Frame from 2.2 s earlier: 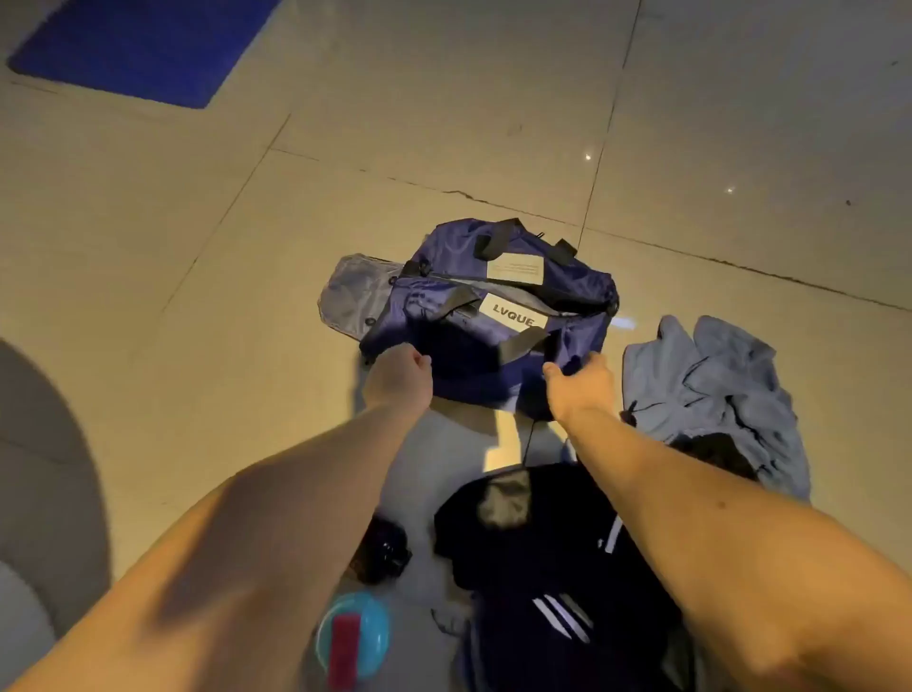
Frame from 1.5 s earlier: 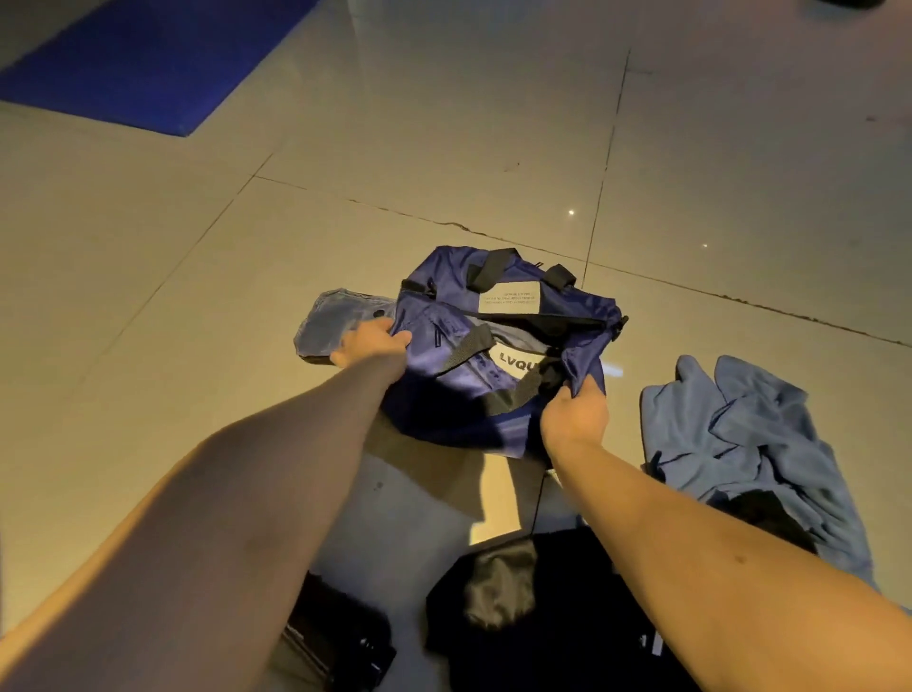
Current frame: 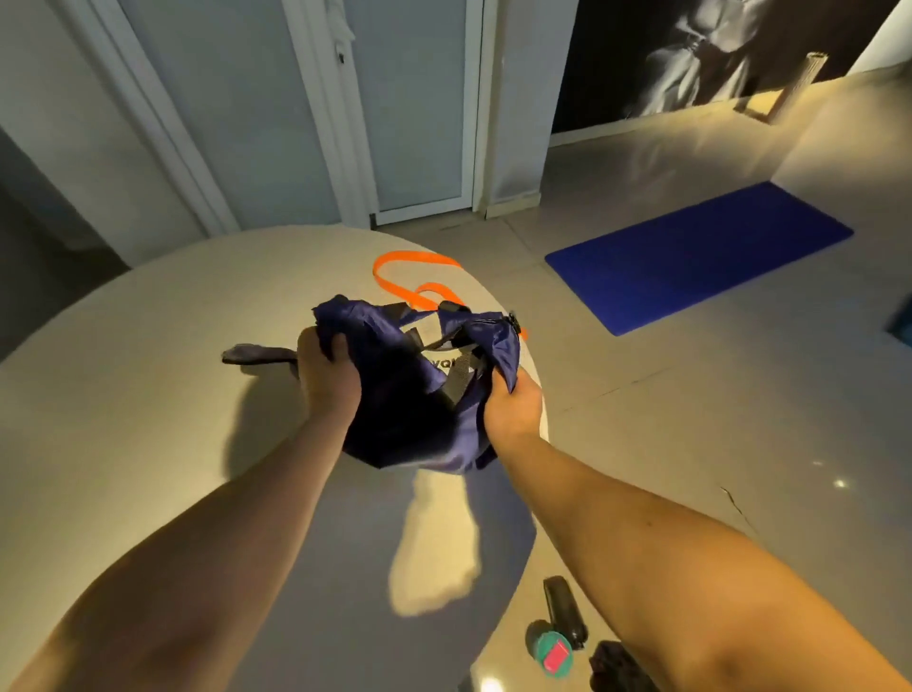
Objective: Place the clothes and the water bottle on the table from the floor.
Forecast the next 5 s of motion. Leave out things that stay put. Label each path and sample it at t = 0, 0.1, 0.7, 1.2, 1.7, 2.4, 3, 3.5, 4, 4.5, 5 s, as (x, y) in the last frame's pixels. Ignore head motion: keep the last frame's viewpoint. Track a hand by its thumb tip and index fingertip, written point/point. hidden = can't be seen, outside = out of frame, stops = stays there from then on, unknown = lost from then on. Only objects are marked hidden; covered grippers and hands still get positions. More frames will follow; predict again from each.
navy duffel bag: (416, 382) (414, 388) (417, 405) (416, 387) (346, 337) stops
black shirt with white stripes: (620, 671) (620, 671) (620, 671) (620, 671) (620, 671) (620, 671) outside outside outside outside outside
black garment with white logo: (627, 679) (627, 679) (627, 679) (627, 679) (627, 679) (627, 679) (627, 679) (633, 678) outside outside outside
left hand: (336, 334)/(333, 334) (336, 358)/(328, 357) (367, 389)/(342, 377) (406, 381)/(348, 359) (696, 625)/(690, 587) outside outside outside outside outside outside
right hand: (499, 375)/(489, 375) (484, 387)/(485, 392) (467, 432)/(482, 433) (525, 430)/(524, 428) (784, 691)/(792, 691) outside outside outside outside outside outside

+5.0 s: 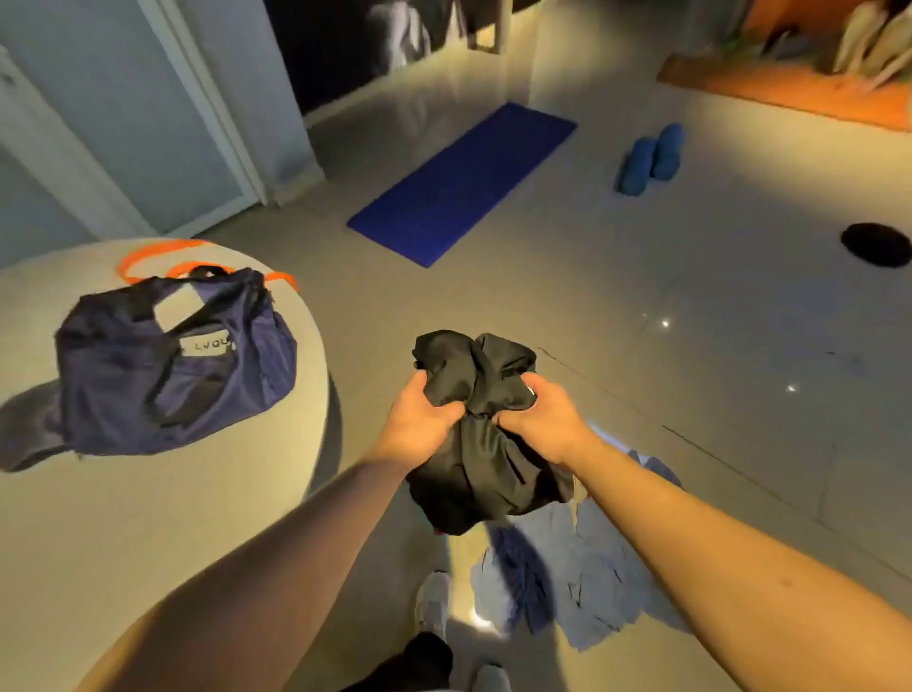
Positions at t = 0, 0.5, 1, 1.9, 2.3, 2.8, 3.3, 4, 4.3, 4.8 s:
black shirt with white stripes: (482, 428) (173, 415) outside outside outside stops
black garment with white logo: (470, 464) (232, 437) outside outside outside stops
light blue garment: (549, 578) (549, 578) (549, 578) (549, 578) (549, 578) (549, 578) (549, 578) (544, 556) (536, 560) (593, 531)
left hand: (464, 407)/(454, 387) outside outside outside outside (365, 456)/(375, 450) (552, 511)/(548, 519) (529, 543)/(527, 534) (515, 552)/(513, 533) (580, 505)/(579, 500)
right hand: (497, 421)/(502, 403) (50, 368)/(58, 337) outside outside outside (428, 451)/(421, 442) (637, 568)/(635, 553) (571, 580)/(575, 574) (568, 582)/(568, 572) (618, 531)/(627, 535)

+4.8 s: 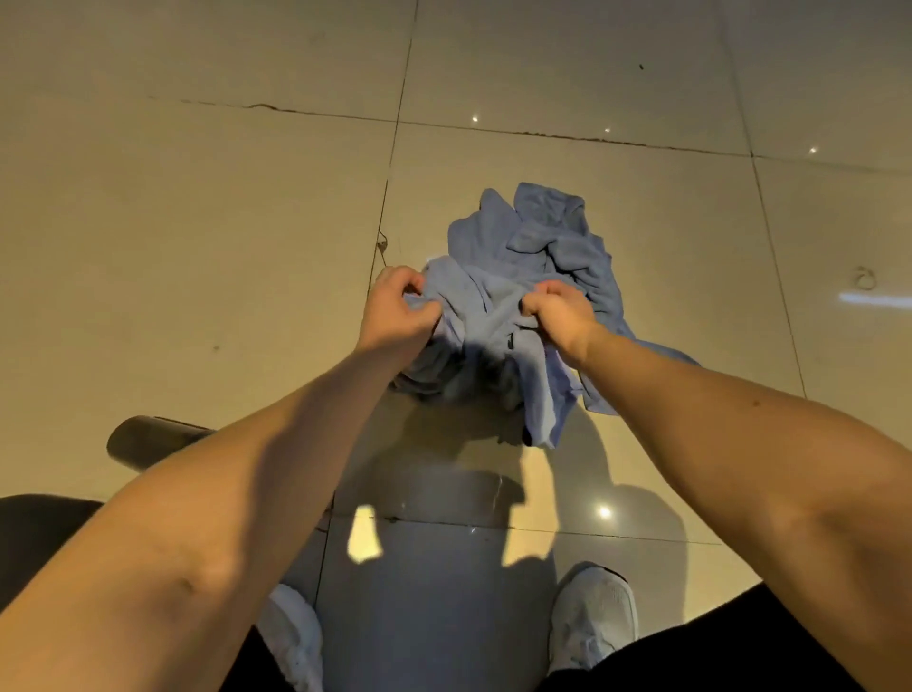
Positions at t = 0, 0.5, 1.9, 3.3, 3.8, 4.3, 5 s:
light blue garment: (477, 342) (475, 385) hidden hidden hidden hidden hidden
left hand: (429, 310)/(424, 302) (447, 366)/(451, 359) unknown
right hand: (526, 315)/(546, 309) (503, 381)/(514, 371) unknown

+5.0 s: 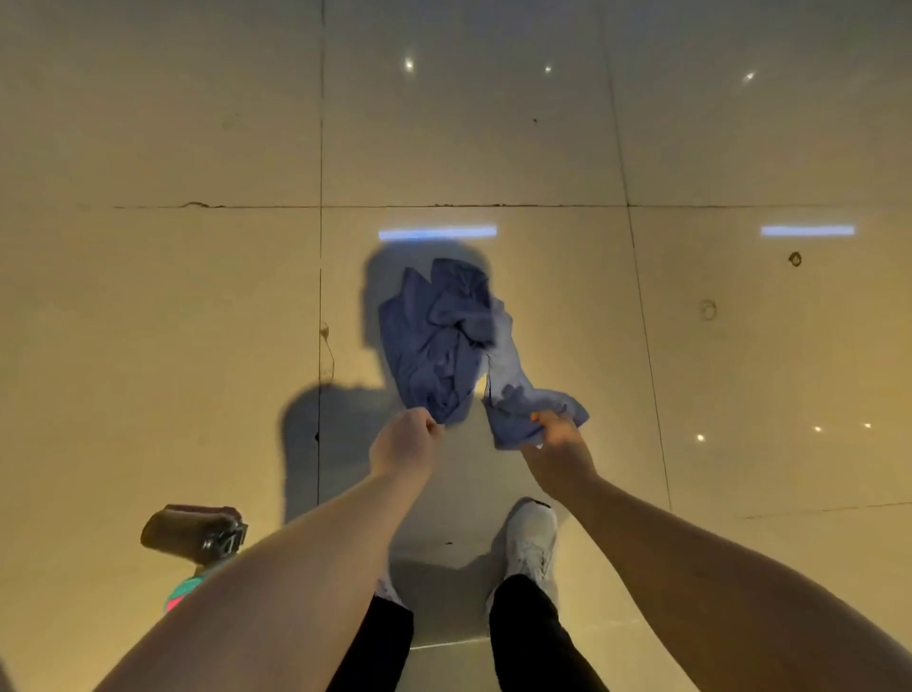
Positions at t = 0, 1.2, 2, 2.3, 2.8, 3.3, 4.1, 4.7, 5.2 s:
light blue garment: (456, 350) (432, 404) hidden hidden hidden hidden hidden hidden hidden
shaker bottle with teal and pink lid: (185, 592) (185, 592) (185, 592) (185, 592) (185, 592) (185, 592) (185, 592) (185, 592) (210, 593)
left hand: (435, 420)/(431, 434) (424, 396)/(415, 366) unknown
right hand: (527, 441)/(528, 423) (451, 399)/(449, 394) unknown

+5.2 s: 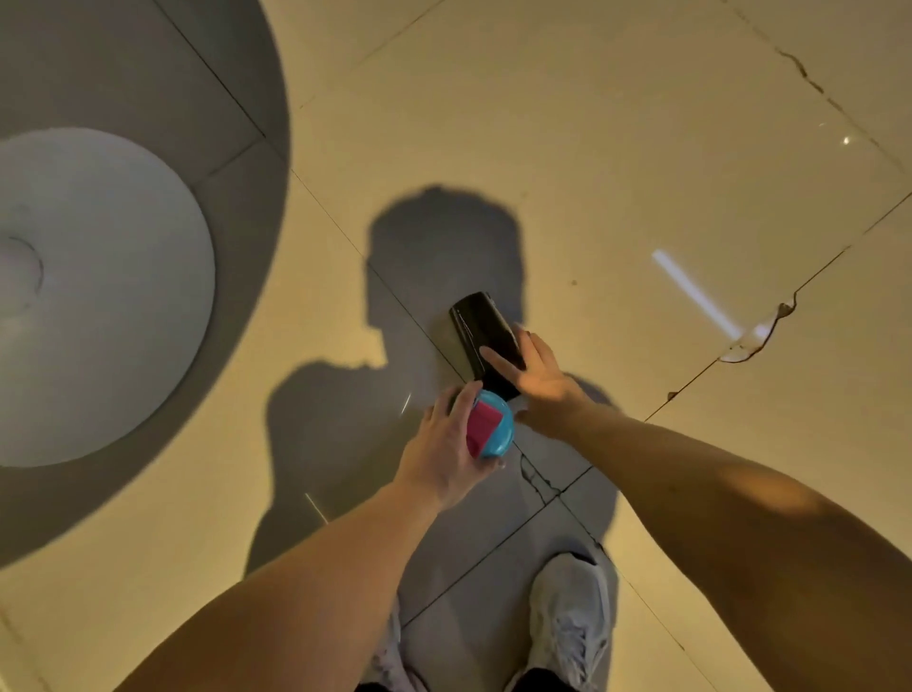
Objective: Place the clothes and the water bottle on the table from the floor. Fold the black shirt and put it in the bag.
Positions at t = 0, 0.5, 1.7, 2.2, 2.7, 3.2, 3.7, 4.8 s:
shaker bottle with teal and pink lid: (487, 425) (441, 463) hidden hidden hidden hidden hidden hidden
black water bottle: (487, 344) (507, 352) hidden hidden hidden hidden hidden hidden
left hand: (504, 463)/(476, 383) (476, 510)/(410, 403) unknown
right hand: (520, 410)/(487, 344) (511, 432)/(513, 327) unknown

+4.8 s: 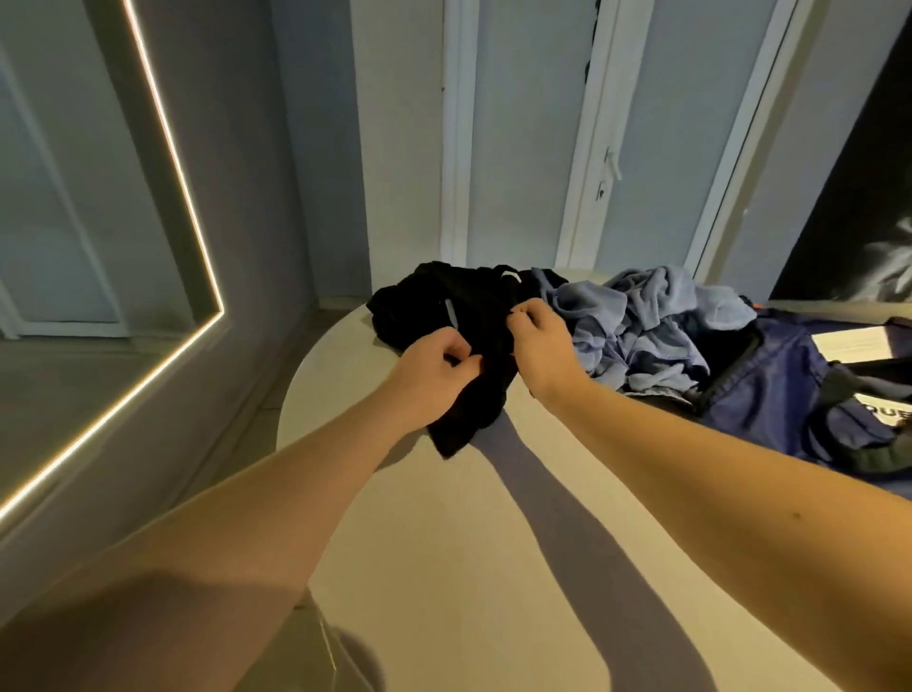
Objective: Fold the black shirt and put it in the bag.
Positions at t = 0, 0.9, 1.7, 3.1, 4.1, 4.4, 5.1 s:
black shirt with white stripes: (463, 350) (641, 507) (632, 548) (662, 538) (634, 517) (636, 507) (585, 481)
left hand: (482, 359)/(471, 364) (584, 462)/(565, 469) (683, 331)/(681, 314) (679, 264)/(653, 262) (723, 82)/(681, 131) (626, 211)/(585, 226) (359, 236)/(347, 239)
right hand: (515, 319)/(510, 328) (741, 459)/(758, 461) (907, 426)/(878, 304) (710, 361)/(693, 265) (739, 283)/(721, 261) (765, 353)/(768, 375) (822, 456)/(820, 429)

